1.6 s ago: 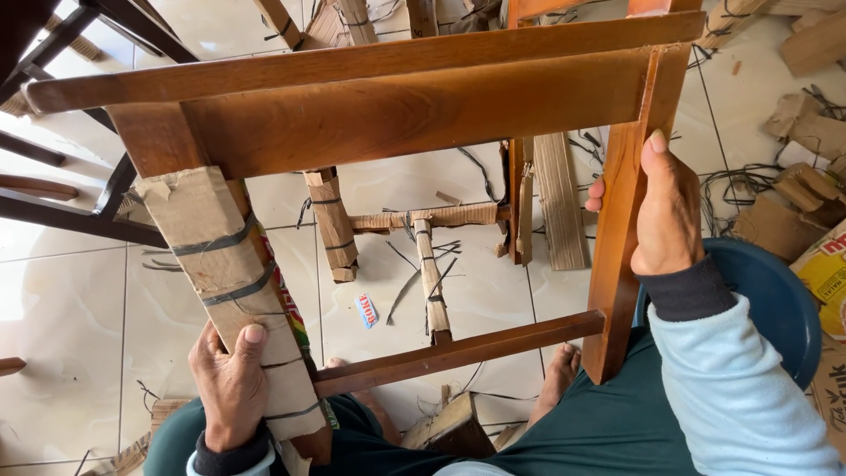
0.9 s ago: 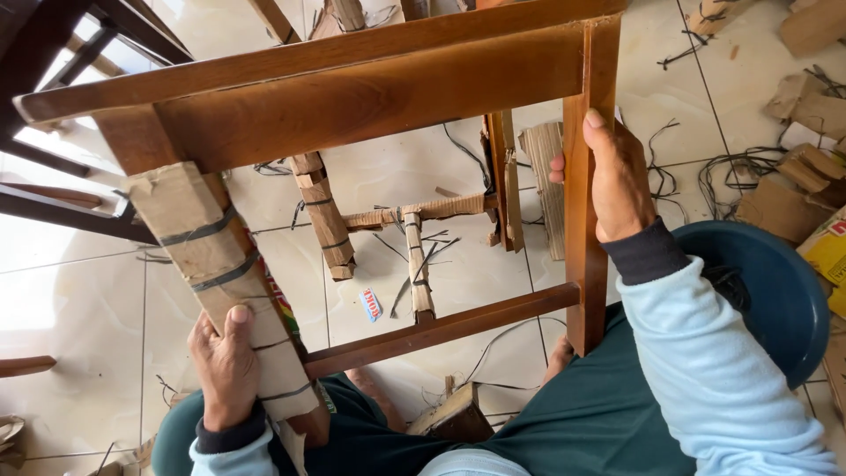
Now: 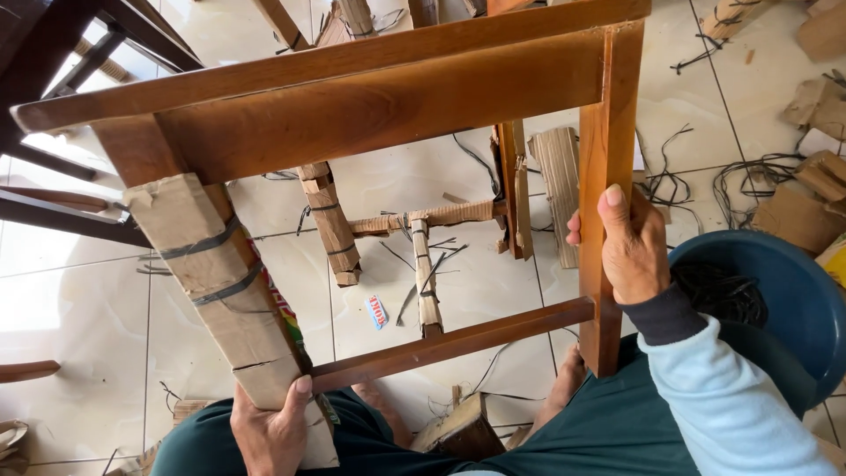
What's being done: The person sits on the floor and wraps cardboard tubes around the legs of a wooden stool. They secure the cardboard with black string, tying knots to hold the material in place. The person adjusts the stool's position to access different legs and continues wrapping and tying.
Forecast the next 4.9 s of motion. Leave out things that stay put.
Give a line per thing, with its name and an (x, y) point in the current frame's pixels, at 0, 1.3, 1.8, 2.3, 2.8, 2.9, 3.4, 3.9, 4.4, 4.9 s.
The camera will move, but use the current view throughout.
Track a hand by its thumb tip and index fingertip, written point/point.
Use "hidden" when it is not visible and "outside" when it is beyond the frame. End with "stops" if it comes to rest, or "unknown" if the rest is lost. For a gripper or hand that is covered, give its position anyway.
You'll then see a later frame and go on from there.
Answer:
wooden stool frame: (383, 212) (387, 209) (404, 205) (398, 195) (348, 204) (343, 202) (364, 213) (354, 219) stops
long creased cardboard strip: (559, 196) (559, 196) (559, 196) (559, 196) (559, 196) (559, 196) (559, 196) (559, 196) (593, 190) (605, 191)
low wooden sitting bench: (463, 431) (463, 431) (492, 449) (478, 451) (493, 470) stops
left hand: (307, 373)/(266, 365) (431, 429)/(432, 407) (516, 449)/(508, 408) outside/(535, 427) (538, 413)/(527, 367) (550, 403)/(537, 353) (578, 295)/(544, 244) (555, 353)/(538, 298) (568, 347)/(543, 296) (572, 348)/(551, 297)
right hand: (616, 189)/(585, 227) (638, 183)/(589, 192) (626, 177)/(589, 190) (611, 185)/(593, 183) (536, 213)/(565, 178) (535, 218)/(563, 179) (601, 259)/(577, 217) (592, 268)/(589, 275) (583, 249)/(594, 252) (575, 255)/(592, 251)

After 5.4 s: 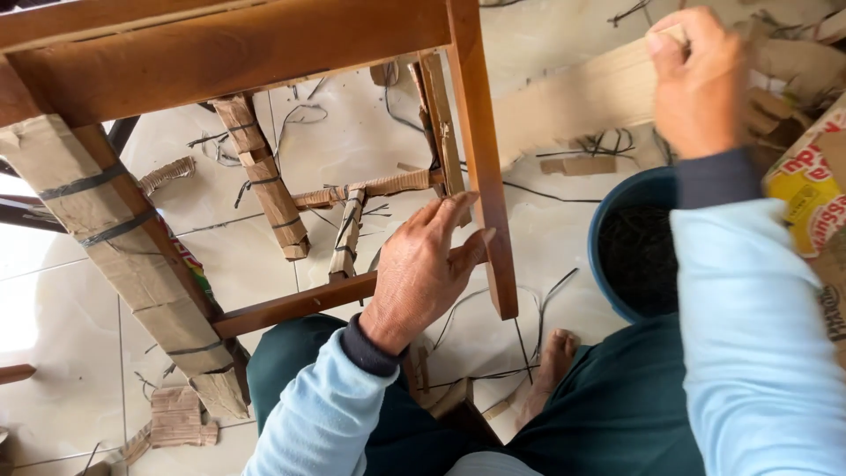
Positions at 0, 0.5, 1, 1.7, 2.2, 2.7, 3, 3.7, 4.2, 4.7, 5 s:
long creased cardboard strip: (582, 100) (626, 276) (482, 188) (476, 177) (477, 196) (462, 196) (458, 197) (462, 194) (473, 194) stops
left hand: (491, 233)/(473, 198) (574, 315)/(579, 245) (490, 175)/(492, 151) (440, 151)/(450, 166) (454, 166)/(460, 172) (458, 170)/(462, 179) (460, 168)/(461, 178) (458, 183)/(450, 181) (472, 189)/(464, 193) (486, 185)/(452, 165) (489, 181)/(463, 178)
right hand: (661, 45)/(658, 43) (633, 220)/(612, 194) (491, 196)/(490, 174) (509, 164)/(516, 147) (512, 168)/(528, 140) (501, 185)/(490, 161) (457, 212)/(482, 168) (459, 209)/(483, 179) (502, 192)/(478, 171) (486, 201)/(469, 188) (479, 198)/(466, 195)

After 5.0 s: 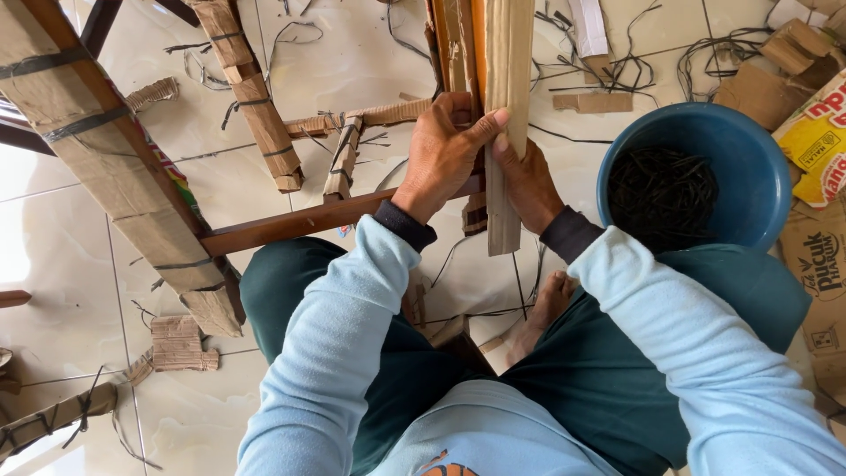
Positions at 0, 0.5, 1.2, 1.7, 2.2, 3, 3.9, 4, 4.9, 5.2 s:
long creased cardboard strip: (508, 103) (509, 100) (507, 99) (504, 101) (501, 111) (484, 119) (485, 124) (487, 122) (489, 116) (505, 110)
left hand: (510, 108)/(479, 108) (507, 107)/(478, 104) (506, 114)/(463, 92) (513, 213)/(473, 213) (504, 201)/(493, 197) (499, 197)/(499, 201) (491, 196)/(495, 201) (494, 193)/(499, 202) (497, 193)/(494, 211) (504, 193)/(505, 205)
right hand: (498, 127)/(480, 127) (474, 180)/(479, 161) (482, 217)/(484, 180) (475, 216)/(489, 180) (480, 213)/(492, 176) (477, 221)/(488, 174) (569, 180)/(557, 176) (625, 155)/(615, 160) (655, 151)/(642, 158) (679, 121)/(665, 116)

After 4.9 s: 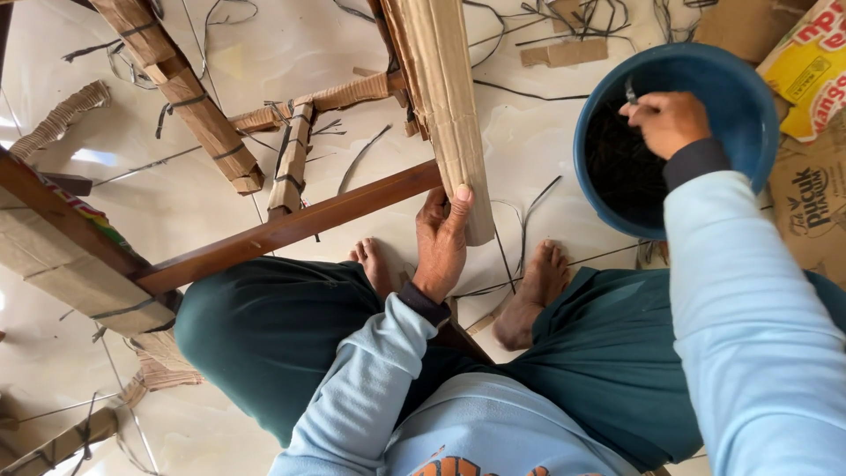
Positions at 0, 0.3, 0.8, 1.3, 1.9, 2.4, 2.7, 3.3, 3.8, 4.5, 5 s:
long creased cardboard strip: (446, 103) (462, 94) (464, 91) (465, 85) (464, 87) (463, 85) (463, 83) (473, 84) (473, 84) (473, 84) (467, 88)
piece of black string: (631, 95) (643, 89) (610, 130) (515, 213) (452, 206) (435, 213) (505, 180) (558, 180) (543, 173) (527, 196) (498, 186)
left hand: (464, 190)/(465, 207) (470, 190)/(475, 199) (465, 190)/(476, 196) (467, 184)/(467, 163) (445, 187)/(444, 171) (441, 217)/(405, 203) (496, 207)/(489, 173) (539, 186)/(558, 136) (516, 186)/(518, 170) (518, 183)/(512, 183) (483, 171)/(500, 168)
right hand: (636, 111)/(622, 120) (659, 80)/(643, 74) (623, 103)/(601, 100) (491, 165)/(471, 175) (460, 198)/(469, 173) (460, 195)/(470, 169) (479, 187)/(494, 143) (499, 184)/(503, 184) (536, 161)/(522, 180) (536, 149)/(522, 164) (543, 138)/(524, 158)

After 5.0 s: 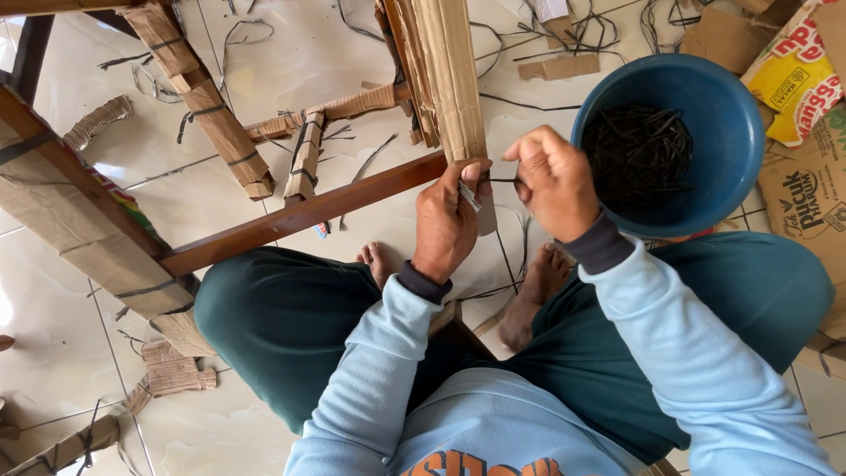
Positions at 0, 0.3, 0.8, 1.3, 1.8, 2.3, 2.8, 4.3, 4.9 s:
piece of black string: (486, 184) (474, 192) (479, 186) (478, 186) (477, 193) (478, 200) (472, 191) (488, 171) (497, 166)
left hand: (473, 169)/(489, 167) (468, 170)/(482, 171) (471, 172)/(483, 149) (474, 158)/(483, 146) (452, 191)/(458, 180) (481, 214)/(475, 193) (468, 204)/(470, 206) (458, 166)/(468, 179) (473, 162)/(480, 151)
right hand: (527, 139)/(511, 158) (484, 180)/(505, 186) (487, 190)/(504, 201) (495, 193)/(483, 193) (487, 188)/(495, 201) (486, 186)/(497, 203) (484, 185)/(496, 191) (519, 114)/(518, 147) (533, 120)/(536, 156)

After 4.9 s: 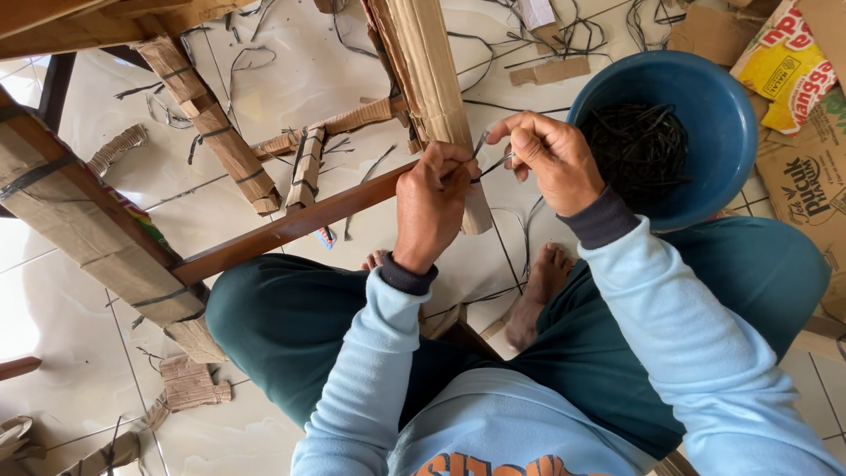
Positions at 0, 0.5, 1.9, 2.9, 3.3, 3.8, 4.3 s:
piece of black string: (482, 172) (463, 162) (475, 166) (472, 159) (474, 173) (483, 176) (476, 174)
left hand: (460, 170)/(465, 159) (443, 171)/(439, 164) (467, 181)/(472, 183) (467, 175)/(471, 178) stops
right hand: (513, 126)/(519, 160) (513, 98)/(520, 134) (501, 138)/(493, 141) (480, 166)/(482, 127) (482, 178)/(484, 186) (505, 153)/(520, 179) (474, 186)/(487, 167)

